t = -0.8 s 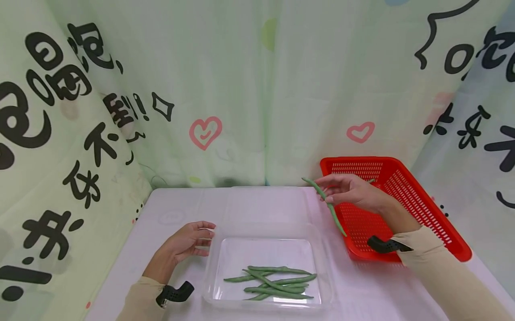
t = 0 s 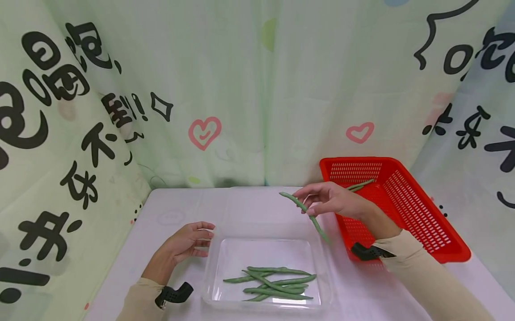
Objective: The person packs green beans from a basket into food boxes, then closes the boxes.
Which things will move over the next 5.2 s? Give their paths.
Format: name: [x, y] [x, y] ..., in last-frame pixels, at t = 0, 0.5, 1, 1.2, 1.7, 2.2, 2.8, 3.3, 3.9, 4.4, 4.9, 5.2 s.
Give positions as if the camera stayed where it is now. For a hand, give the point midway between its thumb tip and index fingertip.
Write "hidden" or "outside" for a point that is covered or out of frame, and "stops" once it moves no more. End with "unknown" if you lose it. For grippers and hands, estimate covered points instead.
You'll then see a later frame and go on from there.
green bean: [308, 212] [300, 223] [293, 233] [290, 239] [276, 250] stops
right hand: [308, 204] [297, 214] [289, 225] [287, 231] [293, 222] [312, 198] [334, 181] [346, 177] [349, 180] [352, 189] [355, 193] [354, 195]

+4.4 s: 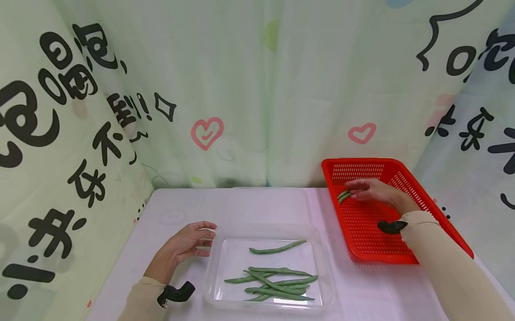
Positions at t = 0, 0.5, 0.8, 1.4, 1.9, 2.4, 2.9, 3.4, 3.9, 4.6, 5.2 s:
green bean: [347, 195] [350, 194] [352, 194] [354, 197] [356, 201] [358, 197] [359, 194] [363, 187] [358, 183] [345, 188] [330, 201]
right hand: [353, 190] [357, 193] [356, 195] [355, 196] [358, 200] [363, 198] [365, 195] [367, 190] [363, 185] [350, 189] [334, 200]

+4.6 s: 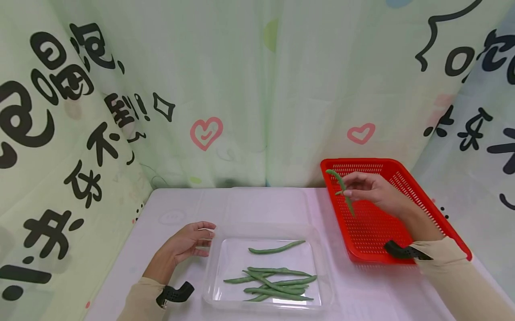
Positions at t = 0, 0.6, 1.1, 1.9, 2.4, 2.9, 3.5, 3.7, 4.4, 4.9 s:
green bean: [344, 188] [329, 201] [310, 216] [290, 244] [274, 283] stops
right hand: [349, 189] [333, 201] [316, 215] [296, 243] [294, 241] [313, 221] [337, 194] [342, 189] [351, 184] [352, 186]

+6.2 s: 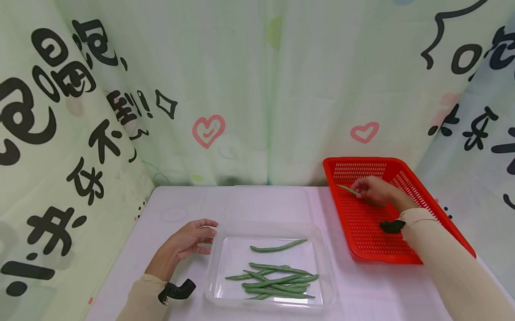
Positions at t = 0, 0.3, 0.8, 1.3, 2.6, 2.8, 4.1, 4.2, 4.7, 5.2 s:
green bean: [360, 196] [359, 193] [356, 187] [352, 182] [323, 203] [315, 210] [283, 249] [271, 256] stops
right hand: [358, 194] [357, 189] [356, 182] [353, 178] [325, 197] [317, 205] [282, 244] [281, 241] [293, 200] [323, 192]

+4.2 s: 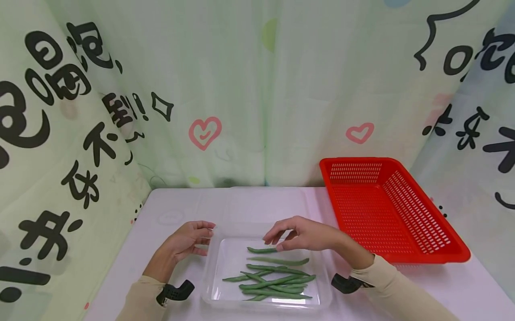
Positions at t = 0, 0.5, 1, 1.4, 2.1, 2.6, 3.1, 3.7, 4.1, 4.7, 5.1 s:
translucent plastic lid: [265, 207] [265, 207] [265, 207] [265, 207] [264, 203] [263, 196] [264, 186] [264, 182] [263, 194] [266, 220] [266, 238]
left hand: [222, 228] [222, 228] [222, 203] [222, 199] [216, 191] [209, 181] [210, 179] [211, 183] [215, 195] [220, 200] [221, 212]
right hand: [278, 241] [289, 201] [319, 192] [326, 197] [322, 195] [321, 188] [324, 184] [323, 181] [312, 192] [316, 192] [315, 201]

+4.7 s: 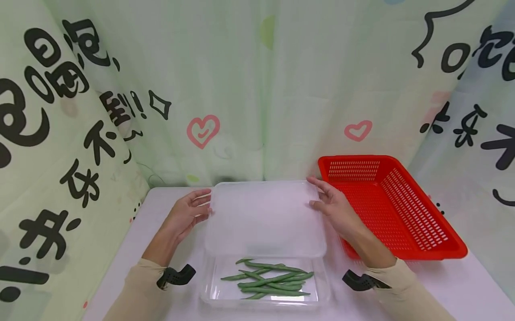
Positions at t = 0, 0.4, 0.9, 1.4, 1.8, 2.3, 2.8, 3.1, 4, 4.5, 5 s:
translucent plastic lid: [265, 218] [266, 235] [264, 248] [263, 258] [264, 259] stops
left hand: [219, 198] [221, 210] [218, 220] [218, 224] [220, 223] [221, 225] [220, 227] [220, 227] [220, 232] [219, 230] [221, 228]
right hand: [314, 189] [313, 199] [312, 211] [312, 221] [314, 223] [315, 225] [314, 226] [314, 226] [320, 231] [316, 225] [313, 222]

